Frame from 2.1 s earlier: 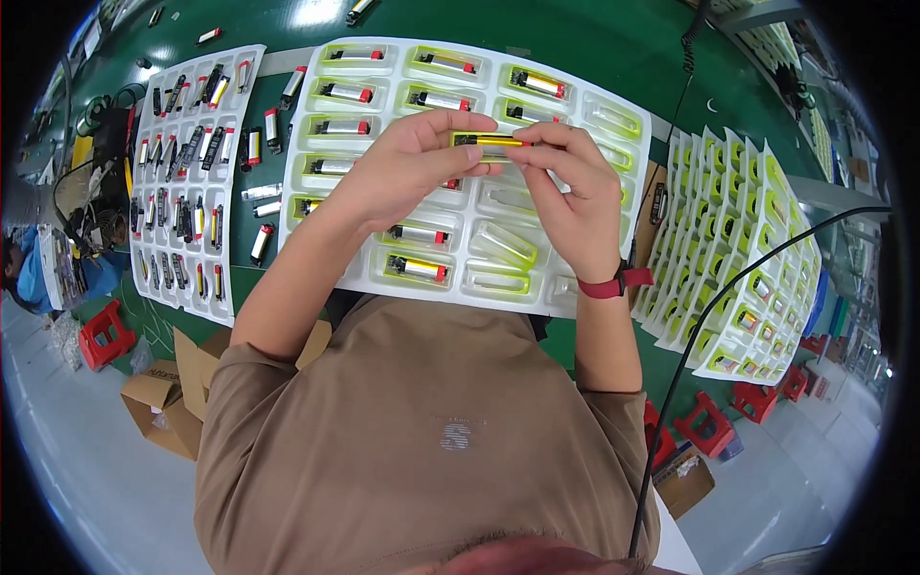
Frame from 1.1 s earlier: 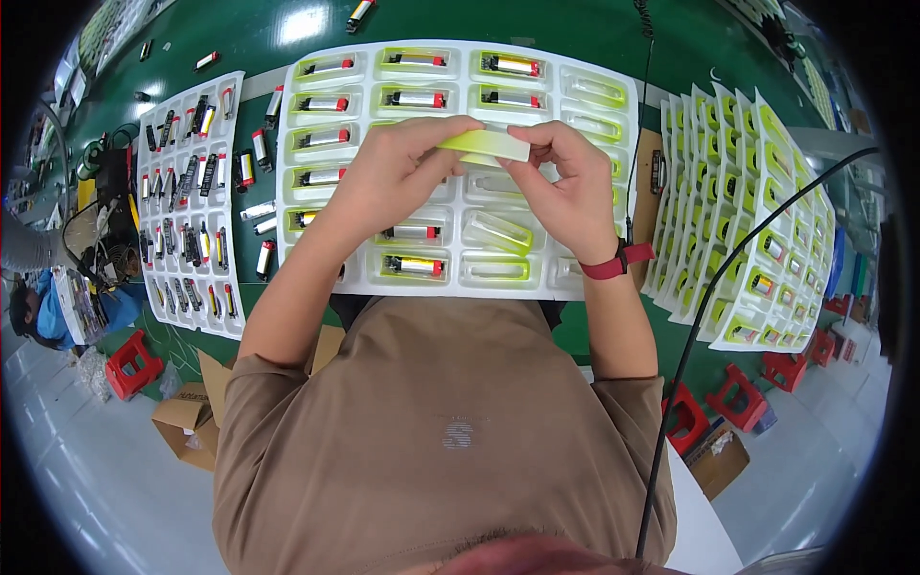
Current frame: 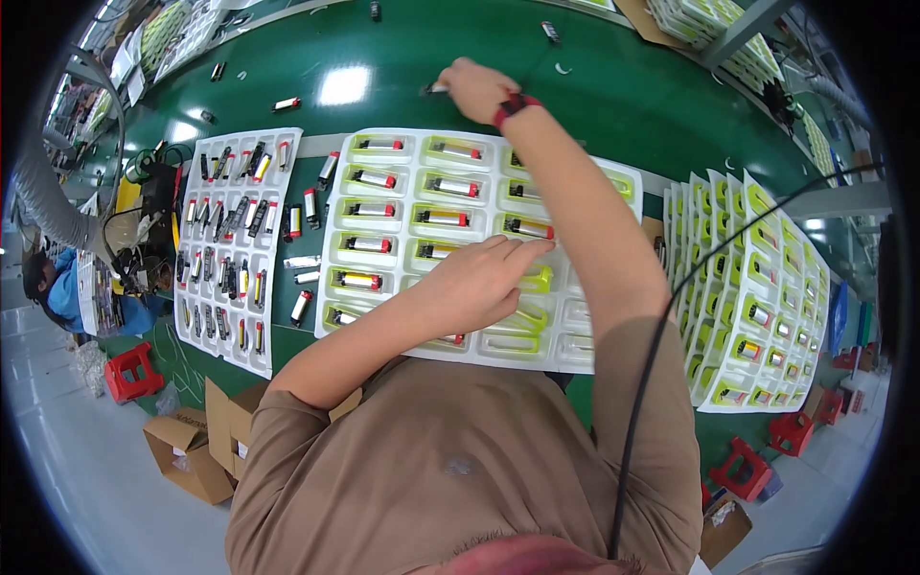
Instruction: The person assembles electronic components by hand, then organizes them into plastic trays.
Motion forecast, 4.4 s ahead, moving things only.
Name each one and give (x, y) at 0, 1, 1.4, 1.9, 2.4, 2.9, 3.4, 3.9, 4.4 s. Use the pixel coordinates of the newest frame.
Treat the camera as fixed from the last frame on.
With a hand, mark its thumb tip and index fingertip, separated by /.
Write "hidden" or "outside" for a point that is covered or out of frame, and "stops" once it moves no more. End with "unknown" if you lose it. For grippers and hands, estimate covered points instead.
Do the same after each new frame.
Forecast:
green-clear plastic casing: (533, 277) (483, 222) (482, 223) (492, 222) (526, 246) (524, 258) stops
battery module with red cap: (438, 88) (487, 221) (494, 219) (505, 233) (516, 246) (525, 258) stops
green-clear plastic casing: (520, 318) (520, 318) (520, 318) (520, 318) (520, 318) (528, 299) (388, 268) (398, 222) (483, 278)
battery module with red cap: hidden hidden hidden hidden hidden hidden (364, 94) (412, 187) (506, 263)
left hand: (511, 287)/(531, 259) (445, 210)/(483, 198) (458, 209)/(489, 202) (471, 229)/(486, 205) (493, 254)/(510, 230) (507, 315)/(513, 295) (374, 236)/(388, 209) (385, 194)/(409, 180) (461, 235)/(484, 235)
right hand: (455, 85)/(446, 82) (521, 240)/(512, 224) (518, 242)/(495, 221) (511, 240)/(517, 217) (549, 257)/(554, 241) (535, 235)/(533, 221) (370, 96)/(373, 89) (446, 221)/(449, 186) (515, 283)/(511, 252)

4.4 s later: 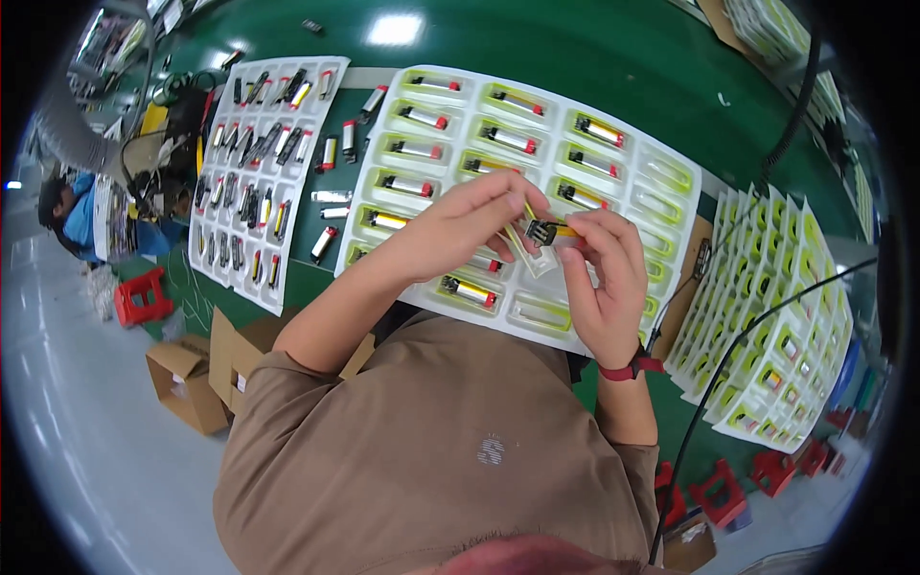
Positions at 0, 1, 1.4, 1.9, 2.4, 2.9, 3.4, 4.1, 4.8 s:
green-clear plastic casing: (529, 241) (537, 209) (538, 208) (551, 217) (557, 250) (556, 270) stops
battery module with red cap: (552, 231) (542, 209) (544, 208) (549, 229) (554, 250) (558, 271) stops
green-clear plastic casing: (540, 312) (540, 312) (540, 312) (540, 312) (540, 312) (540, 312) (540, 312) (552, 241) (552, 252)
battery module with red cap: (372, 102) (372, 102) (372, 102) (372, 102) (372, 102) (355, 78) (590, 265) (586, 248) (559, 251)
left hand: (518, 191)/(541, 196) (511, 182)/(543, 185) (515, 185)/(545, 184) (530, 219)/(552, 198) (501, 205)/(525, 180) (359, 89)/(358, 77) (557, 303)/(568, 288) (538, 230)/(560, 202) (532, 226)/(574, 232)
right hand: (564, 255)/(570, 221) (581, 244)/(571, 216) (578, 238)/(568, 212) (566, 234)/(572, 208) (576, 265)/(579, 244) (597, 264)/(603, 241) (609, 288)/(612, 276) (597, 278)/(617, 262) (584, 274)/(586, 258)

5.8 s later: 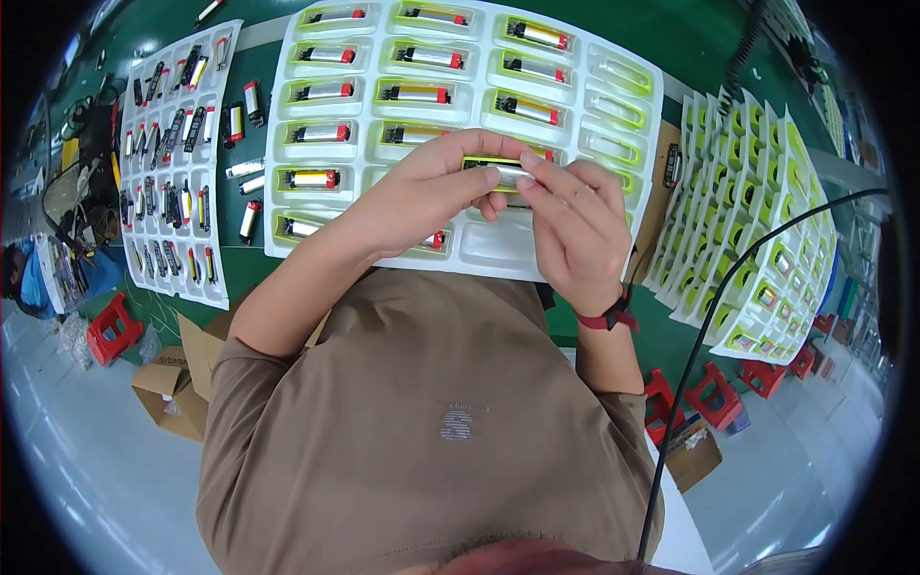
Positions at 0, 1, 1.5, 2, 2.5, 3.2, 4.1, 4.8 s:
green-clear plastic casing: (497, 174) (529, 195) (510, 244) (499, 241) stops
battery module with red cap: (503, 172) hidden hidden (500, 241) stops
green-clear plastic casing: (621, 72) (621, 72) (621, 72) (621, 72) (614, 63) (601, 48) (547, 85) (538, 98)
battery module with red cap: hidden hidden hidden outside outside (674, 89) (555, 87) (542, 98)
left hand: (498, 179)/(525, 159) (488, 192)/(516, 161) (452, 230)/(486, 182) (517, 164)/(525, 157) (573, 75)/(581, 67) (587, 58)/(607, 33) (515, 53)/(548, 61) (533, 99)/(547, 86)
right hand: (546, 200)/(534, 172) (557, 214)/(562, 184) (547, 252)/(547, 233) outside outside (688, 110)/(695, 85) (579, 114)/(586, 86) (577, 123)/(574, 97)

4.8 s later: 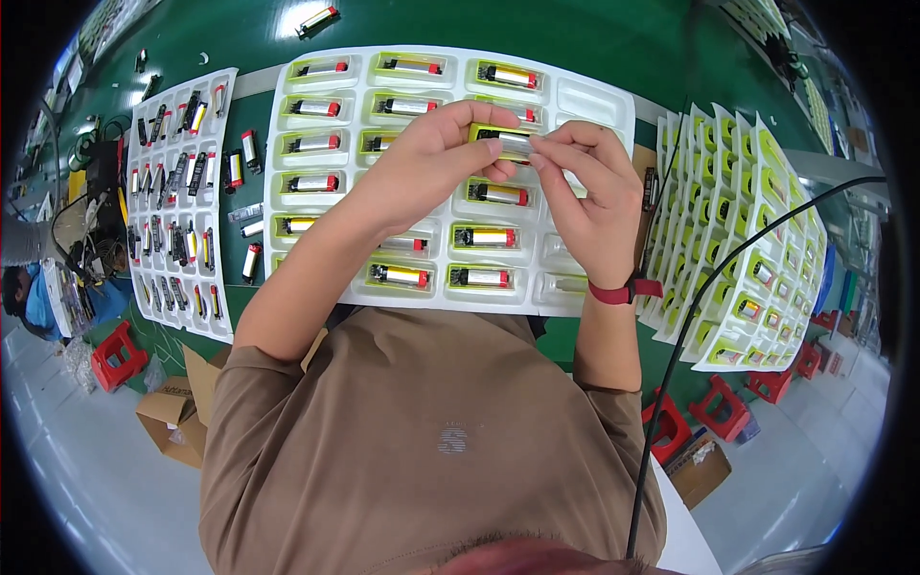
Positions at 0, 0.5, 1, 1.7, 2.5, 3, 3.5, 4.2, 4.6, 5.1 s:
green-clear plastic casing: (503, 144) (507, 145) (508, 138) (512, 130) (537, 118) (592, 98) stops
battery module with red cap: (509, 142) (509, 144) (509, 137) (515, 131) (572, 107) (596, 98) stops
green-clear plastic casing: (588, 143) (588, 143) (588, 143) (588, 143) (588, 143) (588, 143) (588, 143) (559, 112) (532, 121) (533, 131)
battery module with red cap: hidden hidden hidden (383, 17) (383, 17) (417, 9) (629, 107) (647, 136) (560, 138) (546, 134)
left hand: (499, 144)/(515, 128) (494, 151)/(512, 129) (490, 134)/(508, 120) (496, 123)/(507, 101) (514, 110)/(522, 80) (409, 14)/outside (594, 103)/(611, 82) (544, 130)/(571, 97) (496, 94)/(538, 97) (497, 107)/(540, 107)
right hand: (543, 162)/(538, 139) (544, 158)/(547, 130) (537, 152)/(540, 123) (547, 144)/(549, 122) (570, 133)/(579, 114) (611, 96)/(613, 89) (622, 110)/(626, 89) (650, 152)/(647, 127) (581, 146)/(584, 122) (562, 143)/(566, 123)

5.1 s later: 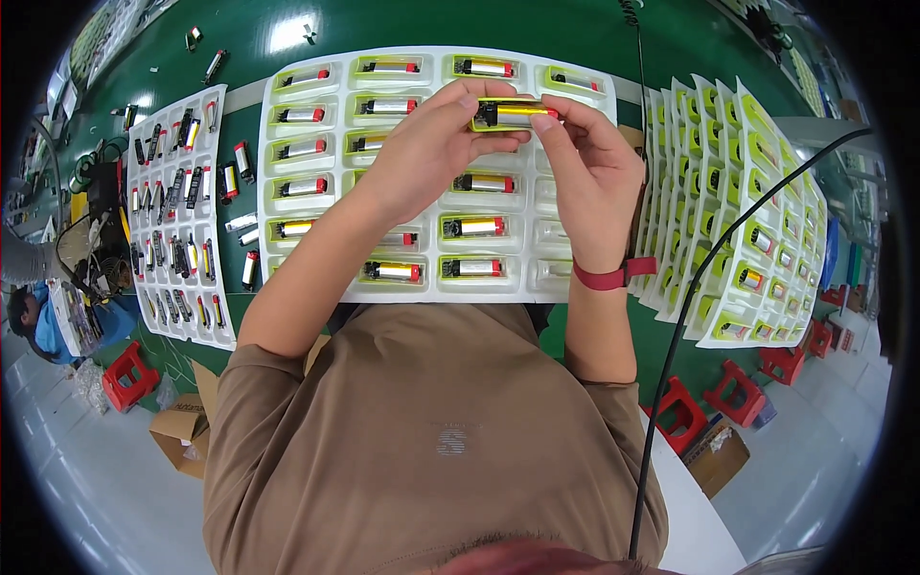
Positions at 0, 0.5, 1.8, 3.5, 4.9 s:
green-clear plastic casing: (506, 115) (506, 123) (534, 121) (571, 115) (571, 115)
battery module with red cap: (515, 114) (512, 119) hidden (573, 115) (573, 115)
green-clear plastic casing: (572, 162) (572, 162) (572, 162) (572, 162) (504, 132)
battery module with red cap: hidden hidden hidden (288, 49) (584, 151)
left hand: (469, 96)/(513, 92) (488, 124)/(507, 101) (512, 135)/(519, 112) unknown
right hand: (538, 125)/(540, 105) (535, 129)/(549, 112) (566, 130)/(567, 113) (298, 42)/(286, 35) (572, 172)/(591, 132)

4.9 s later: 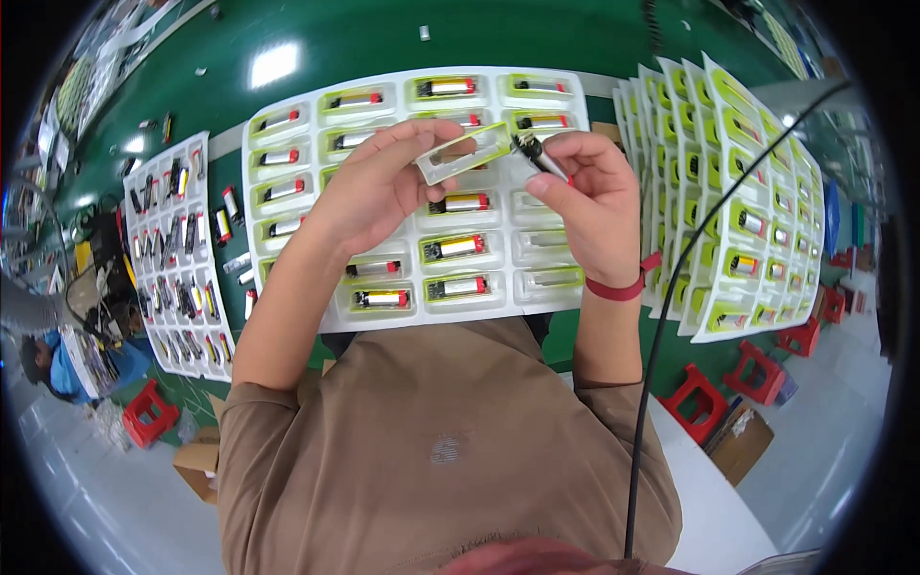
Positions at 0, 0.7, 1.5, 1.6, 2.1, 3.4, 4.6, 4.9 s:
green-clear plastic casing: (464, 152) (455, 172) (406, 152) (432, 165) (433, 176) (442, 167) (444, 167) (452, 161)
battery module with red cap: (543, 160) (460, 173) (453, 165) (439, 168) (432, 173) (439, 166) (440, 163) hidden
left hand: (424, 129)/(453, 129) (411, 164)/(439, 141) (399, 154)/(414, 129) (394, 162)/(418, 141) (391, 160)/(432, 147) (399, 146)/(439, 142) (426, 176)/(444, 147) (419, 167)/(437, 142)
right hand: (535, 183)/(549, 138) (483, 189)/(471, 172) (485, 189)/(484, 160) (481, 187)/(479, 162) (479, 184)/(462, 169) (476, 160)/(481, 146) (470, 157)/(479, 127) (472, 172)/(476, 144)

